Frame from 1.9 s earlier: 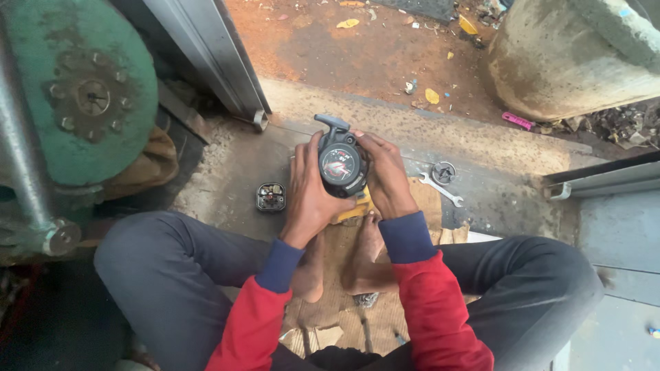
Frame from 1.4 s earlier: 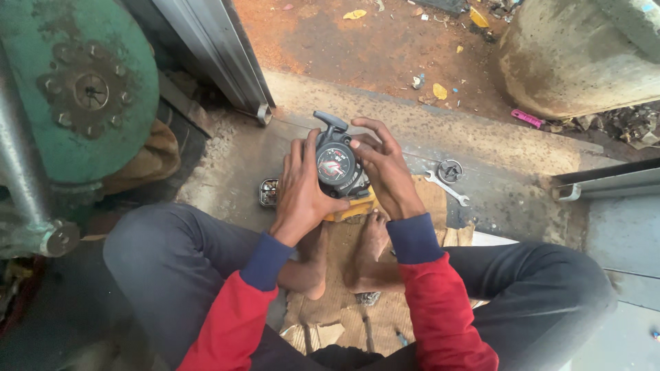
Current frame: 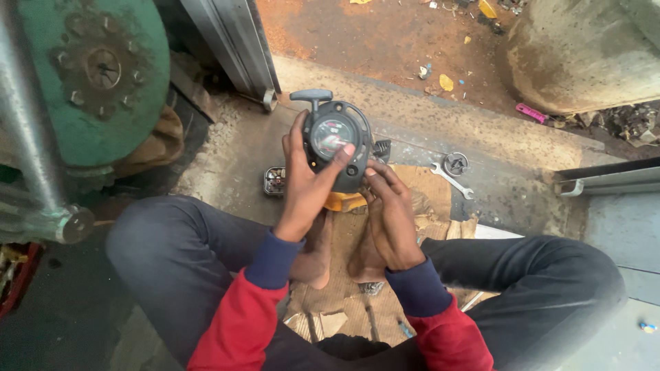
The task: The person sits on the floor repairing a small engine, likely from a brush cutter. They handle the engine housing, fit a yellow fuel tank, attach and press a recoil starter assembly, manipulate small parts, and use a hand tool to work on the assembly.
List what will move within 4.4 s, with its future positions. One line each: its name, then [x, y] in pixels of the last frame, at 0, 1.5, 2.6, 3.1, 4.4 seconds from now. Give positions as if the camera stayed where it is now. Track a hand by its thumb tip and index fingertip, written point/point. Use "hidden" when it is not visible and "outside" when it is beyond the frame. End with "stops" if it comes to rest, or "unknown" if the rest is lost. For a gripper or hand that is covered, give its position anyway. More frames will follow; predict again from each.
black recoil starter with pull handle: [337, 141] [365, 145] [354, 163] [357, 162] [358, 182]
small engine with yellow fuel tank: [348, 192] [348, 192] [341, 164] [340, 165] [343, 177]
left hand: [351, 148]/[304, 108] [364, 151]/[343, 120] [350, 180]/[333, 154] [363, 188]/[352, 138] [373, 216]/[356, 160]
right hand: [371, 175]/[365, 164] [388, 150]/[389, 145] [370, 152]/[379, 160] [373, 161]/[376, 152] [401, 176]/[393, 172]

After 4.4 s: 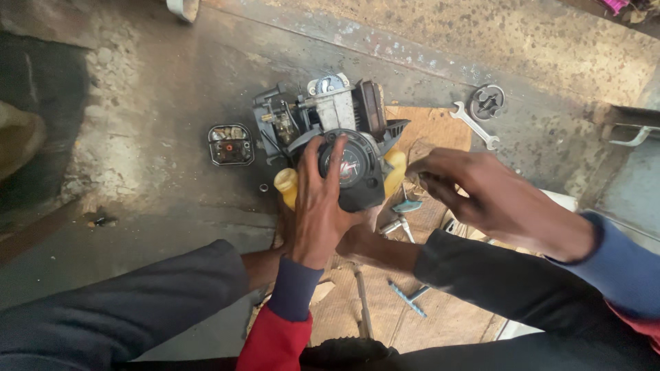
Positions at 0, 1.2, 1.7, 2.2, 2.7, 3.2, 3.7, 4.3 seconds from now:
small screw: [409, 173] hidden hidden [391, 180] [389, 193] [383, 191] hidden hidden
left hand: [371, 213]/[348, 136] [344, 205]/[358, 142] [350, 213]/[357, 143] [348, 212]/[356, 142] [342, 212]/[357, 144] [341, 209]/[360, 144] [357, 210]/[362, 143] [355, 207]/[362, 142]
right hand: [423, 187]/[408, 173] [431, 228]/[426, 211] [393, 202]/[398, 197] [397, 192]/[394, 179] [395, 195]/[394, 189] [393, 199]/[389, 188] [387, 203]/[376, 190] [388, 203]/[379, 191]

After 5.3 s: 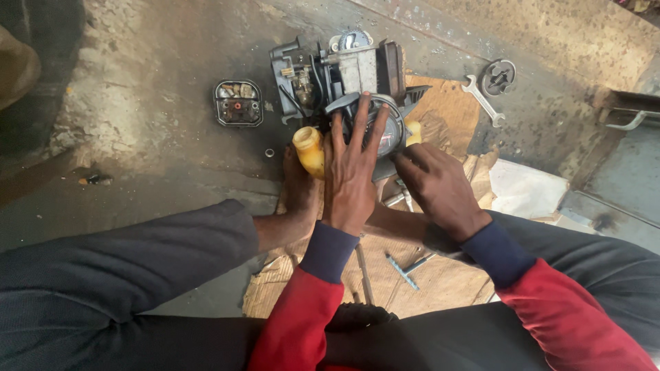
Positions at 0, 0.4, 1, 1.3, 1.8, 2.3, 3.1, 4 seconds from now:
small screw: hidden hidden [396, 156] [401, 150] [408, 140] [378, 101] hidden hidden
left hand: [374, 178]/[384, 104] [371, 177]/[384, 105] [375, 177]/[385, 105] [372, 180]/[386, 105] [392, 153]/[368, 109] [395, 155]/[359, 117] [391, 159]/[354, 122] [394, 159]/[360, 122]
right hand: [405, 179]/[399, 163] [398, 168]/[395, 157] [402, 178]/[400, 166] [397, 174]/[391, 162] [410, 145]/[416, 138] [392, 113]/[388, 95] [385, 108]/[380, 95] [384, 102]/[386, 86]

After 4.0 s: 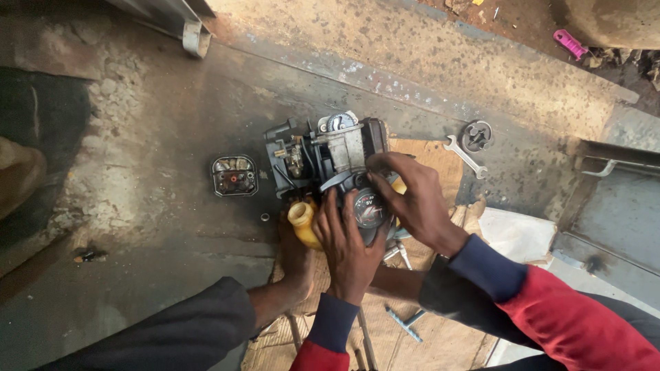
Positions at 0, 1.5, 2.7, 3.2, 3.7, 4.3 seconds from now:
black recoil starter with pull handle: [367, 206] [363, 208] [343, 191] [365, 199] stops
teal-grip T-handle driver: [405, 237] [405, 237] hidden [444, 194] [435, 206] [418, 214]
left hand: [386, 222]/[351, 191] [384, 217]/[346, 189] [363, 199]/[327, 166] [384, 212]/[347, 182] stops
right hand: [372, 176]/[373, 161] [356, 182]/[361, 172] [370, 223]/[365, 216] [443, 208]/[443, 187] [422, 208]/[419, 179] [419, 221]/[406, 187]

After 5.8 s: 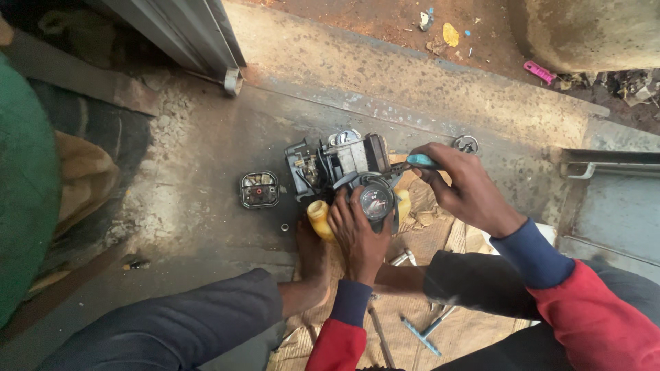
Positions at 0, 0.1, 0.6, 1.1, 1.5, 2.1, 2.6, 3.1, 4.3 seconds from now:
black recoil starter with pull handle: [374, 201] [375, 201] [376, 201] [374, 202] [375, 204] [376, 201] [390, 212] stops
teal-grip T-handle driver: [417, 161] [416, 161] [409, 169] [390, 181] [384, 184] [391, 189] [380, 171] [381, 167] [376, 157]
left hand: [391, 213]/[359, 186] [392, 212]/[360, 186] [392, 213]/[358, 187] [391, 211]/[357, 185] [390, 208]/[352, 187] [390, 202]/[359, 181] [378, 174]/[378, 165] [377, 184]/[376, 175] [366, 175]/[370, 166]
right hand: [419, 173]/[413, 160] [421, 175]/[410, 161] [395, 180]/[377, 159] [391, 186]/[378, 157] [392, 196]/[375, 177] [398, 200]/[382, 169] [407, 160]/[410, 162] [384, 169]/[404, 160] [403, 197]/[385, 168]

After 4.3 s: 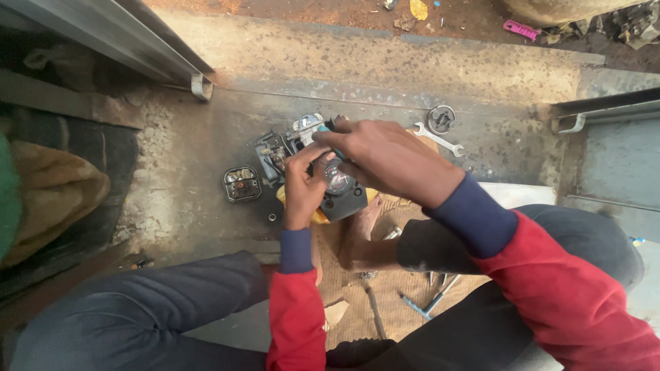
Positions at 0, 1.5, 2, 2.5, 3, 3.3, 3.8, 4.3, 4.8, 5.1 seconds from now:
teal-grip T-handle driver: [325, 134] [338, 127] [333, 148] [337, 145] [332, 142] [333, 145] [334, 144] [336, 149] [331, 152] [328, 153]
left hand: [329, 155]/[331, 145] [338, 178]/[327, 153] [344, 183]/[326, 152] [358, 198]/[326, 155] [358, 192]/[318, 149] [360, 194]/[327, 152] stops
right hand: [343, 166]/[322, 141] [330, 138]/[334, 118] [324, 143]/[322, 133] [323, 167]/[322, 139] [323, 159]/[325, 130] [324, 141]/[323, 129] [328, 141]/[323, 131] [332, 134]/[325, 128] [326, 137]/[334, 124] [346, 165]/[321, 138]

